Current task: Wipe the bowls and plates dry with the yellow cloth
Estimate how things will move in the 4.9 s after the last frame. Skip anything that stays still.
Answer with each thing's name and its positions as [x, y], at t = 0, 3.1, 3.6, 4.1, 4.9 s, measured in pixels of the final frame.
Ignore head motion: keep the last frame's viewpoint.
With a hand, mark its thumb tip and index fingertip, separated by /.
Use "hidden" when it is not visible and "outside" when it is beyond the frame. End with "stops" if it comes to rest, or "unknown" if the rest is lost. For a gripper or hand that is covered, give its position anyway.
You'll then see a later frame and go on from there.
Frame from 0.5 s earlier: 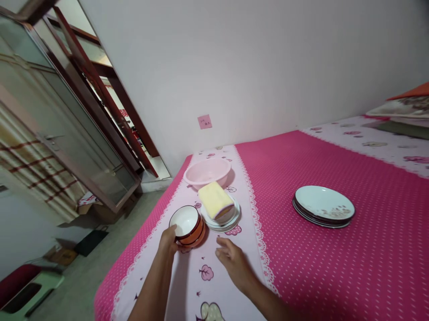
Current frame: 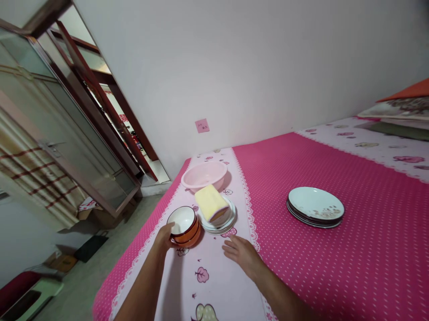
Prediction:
stack of dark-rimmed floral plates: [316, 206] [237, 258] [217, 252] stops
right hand: [230, 234]/[228, 237] [250, 248]/[248, 248] unknown

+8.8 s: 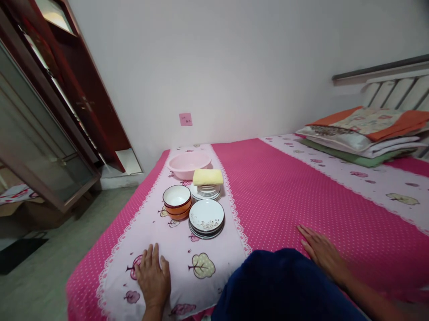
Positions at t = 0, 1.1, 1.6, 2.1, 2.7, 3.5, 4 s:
yellow cloth: [208, 177] [208, 177] [208, 177] [208, 177] [208, 177] [211, 171] [215, 214]
left hand: [161, 258]/[156, 245] [190, 260]/[187, 246] unknown
right hand: [303, 243]/[296, 228] [313, 248]/[306, 235] unknown

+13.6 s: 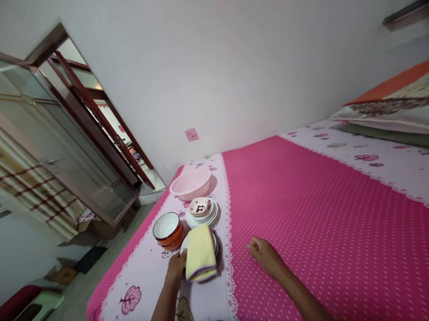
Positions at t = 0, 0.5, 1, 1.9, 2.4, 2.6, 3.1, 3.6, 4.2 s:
yellow cloth: [200, 252] [227, 245] [228, 246] [227, 244] [226, 241] [227, 242] [213, 249] [214, 248] [226, 246]
stack of dark-rimmed floral plates: [201, 251] [223, 248] [249, 236] stops
left hand: [187, 244]/[187, 251] [211, 240]/[210, 252] [207, 268]/[204, 267] [228, 265]/[216, 259] [230, 262]/[216, 241] [222, 250]/[216, 237] [202, 262]/[200, 261] [204, 252]/[194, 244] [222, 257]/[217, 250]
right hand: [247, 245]/[255, 252] [248, 237]/[250, 248] [248, 239]/[252, 250] [240, 247]/[246, 250] [243, 250]/[234, 247] [243, 246]/[235, 242] [240, 255]/[236, 250] [241, 244]/[247, 253] [237, 250]/[241, 268]

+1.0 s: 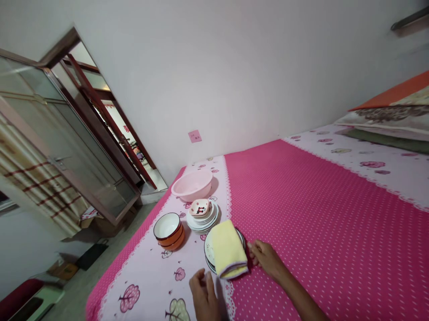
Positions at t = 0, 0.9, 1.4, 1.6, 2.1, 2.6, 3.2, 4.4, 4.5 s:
yellow cloth: [228, 249] [227, 247] [226, 244] [227, 244] [212, 250] [214, 249] [226, 248] [243, 271] [243, 274]
left hand: [206, 269]/[203, 268] [227, 267]/[215, 261] [229, 264]/[216, 243] [221, 252]/[215, 239] [201, 263]/[199, 262] [203, 253]/[193, 245] [221, 259]/[217, 252] [246, 270]/[236, 256] [246, 270]/[240, 262]
right hand: [248, 242]/[251, 254] [239, 250]/[245, 253] [242, 253]/[234, 249] [243, 249]/[235, 245] [239, 258]/[235, 253] [241, 247]/[247, 256] [236, 253]/[240, 271] [255, 266]/[243, 257] [253, 265]/[242, 257]

